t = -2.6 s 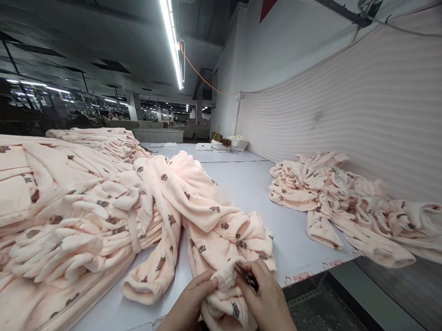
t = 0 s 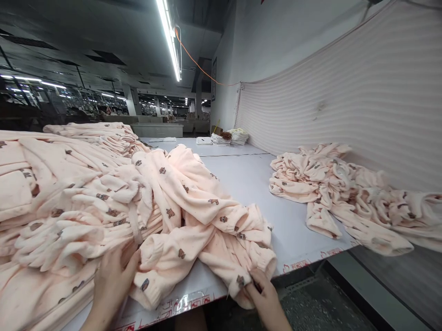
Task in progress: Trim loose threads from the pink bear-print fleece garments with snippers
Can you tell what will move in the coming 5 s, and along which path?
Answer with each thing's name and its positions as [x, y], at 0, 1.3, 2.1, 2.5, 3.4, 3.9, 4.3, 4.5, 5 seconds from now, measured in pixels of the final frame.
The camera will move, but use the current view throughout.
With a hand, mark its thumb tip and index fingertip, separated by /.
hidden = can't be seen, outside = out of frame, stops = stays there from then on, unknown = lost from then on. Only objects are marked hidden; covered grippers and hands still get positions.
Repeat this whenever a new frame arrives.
black thread snippers: [256, 285] [238, 277] [234, 278] [268, 259] [249, 271] [257, 274] [248, 262] [239, 267] [240, 270]
left hand: [142, 253]/[136, 246] [211, 287]/[214, 289] [216, 270]/[220, 266] [205, 255]/[197, 258] [233, 275]/[234, 267] [224, 276]/[228, 285] [224, 259]/[231, 259] [224, 259]/[232, 255] [221, 258]/[227, 259]
right hand: [244, 282]/[243, 285] [236, 279]/[232, 279] [231, 280]/[226, 277] [271, 266]/[264, 252] [247, 271]/[241, 262] [257, 272]/[257, 272] [243, 263]/[239, 255] [240, 268]/[233, 259] [240, 271]/[233, 259]

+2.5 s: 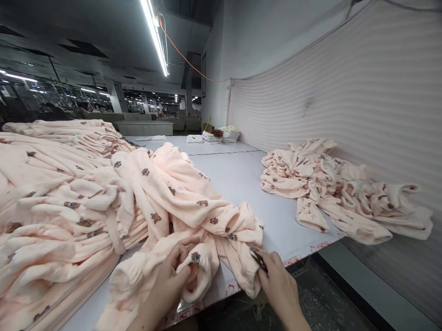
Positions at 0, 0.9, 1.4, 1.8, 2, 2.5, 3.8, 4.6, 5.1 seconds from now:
black thread snippers: [259, 260] [239, 277] [248, 278] [238, 267] [229, 273] [231, 275] [248, 218] [236, 252] [225, 263]
pink bear-print fleece pants bundle: [193, 216] [192, 219] [192, 218] [192, 218] [192, 218] [191, 219] [184, 221] [176, 224] [175, 229]
left hand: [191, 264]/[183, 268] [223, 282]/[225, 272] [213, 284]/[217, 294] [213, 267]/[221, 265] [213, 266]/[221, 261] [209, 265]/[216, 266] [192, 298]/[198, 283] [201, 255]/[201, 237] [187, 258]/[195, 247]
right hand: [262, 267]/[255, 254] [238, 276]/[231, 267] [248, 276]/[248, 276] [233, 269]/[229, 260] [230, 274]/[222, 265] [231, 277]/[223, 264] [240, 216]/[240, 221] [227, 247]/[224, 244] [214, 257]/[219, 264]

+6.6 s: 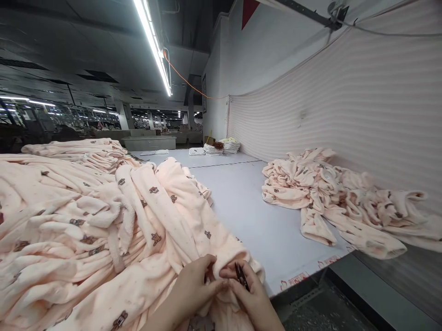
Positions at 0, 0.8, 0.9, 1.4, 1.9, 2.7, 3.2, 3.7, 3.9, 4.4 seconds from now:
black thread snippers: [241, 276] [240, 280] [233, 275] [221, 286] [223, 287] [223, 276] [249, 278] [253, 266] [248, 283] [254, 289]
pink bear-print fleece pants bundle: [183, 239] [178, 244] [177, 245] [174, 244] [174, 245] [174, 244] [173, 242] [170, 246] [168, 244] [168, 243]
left hand: [222, 281]/[220, 272] [220, 290]/[221, 282] [213, 286]/[221, 277] [196, 283]/[200, 281] [199, 282]/[206, 279] [206, 286]/[213, 285] unknown
right hand: [231, 278]/[230, 268] [228, 269]/[228, 281] [224, 269]/[228, 271] [217, 289]/[210, 276] [216, 288]/[210, 278] [211, 277]/[213, 275] [254, 284]/[247, 272] [237, 264]/[236, 277] [230, 284]/[227, 271] [247, 279]/[241, 269]

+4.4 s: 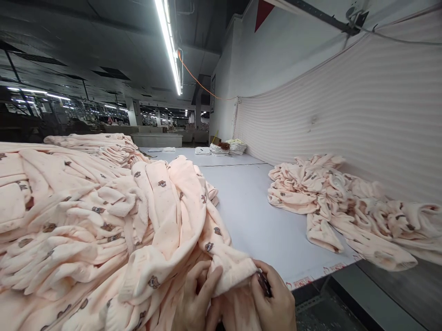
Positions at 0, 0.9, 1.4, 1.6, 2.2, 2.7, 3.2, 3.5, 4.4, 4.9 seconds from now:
black thread snippers: [264, 283] [243, 289] [242, 288] [242, 287] [261, 299] [237, 306] [254, 296] [256, 275] [242, 289] [249, 287]
left hand: [207, 294]/[220, 271] [212, 273]/[228, 273] [214, 274]/[230, 276] [216, 275]/[233, 281] [199, 306]/[202, 300] [200, 314]/[205, 302] [201, 312]/[203, 301] [184, 293]/[189, 288] [217, 293]/[226, 286] [214, 294]/[222, 281]
right hand: [257, 274]/[252, 264] [241, 291]/[237, 277] [240, 292]/[232, 278] [241, 288]/[234, 277] [246, 292]/[247, 292] [235, 313]/[226, 295] [248, 295]/[241, 282] [259, 280]/[252, 270] [239, 290]/[231, 276] [237, 293]/[235, 273]

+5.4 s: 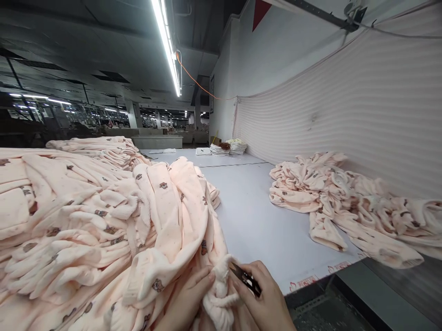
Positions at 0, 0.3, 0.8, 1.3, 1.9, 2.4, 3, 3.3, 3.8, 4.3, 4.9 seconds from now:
black thread snippers: [246, 279] [240, 281] [244, 281] [251, 279] [259, 278] [243, 298] [238, 271] [238, 289] [235, 286] [240, 276] [235, 304]
left hand: [219, 273]/[227, 273] [218, 270]/[227, 270] [217, 267]/[221, 268] [180, 246]/[184, 246] [231, 296]/[237, 293] [210, 300]/[214, 290] [222, 290]/[224, 288] [213, 289]/[218, 280] [211, 288]/[219, 277] [218, 304]/[222, 294] [204, 296]/[210, 293]

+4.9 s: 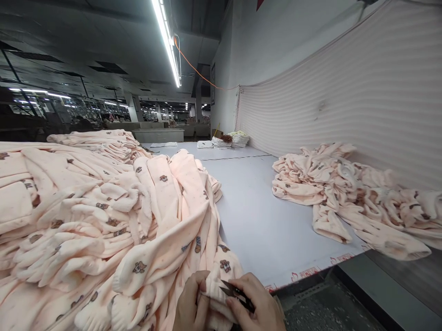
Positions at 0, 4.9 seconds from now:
pink bear-print fleece pants bundle: [181, 230] [7, 295]
left hand: [206, 287]/[212, 284] [151, 252]/[160, 243]
right hand: [232, 298]/[226, 286] [255, 250]/[252, 242]

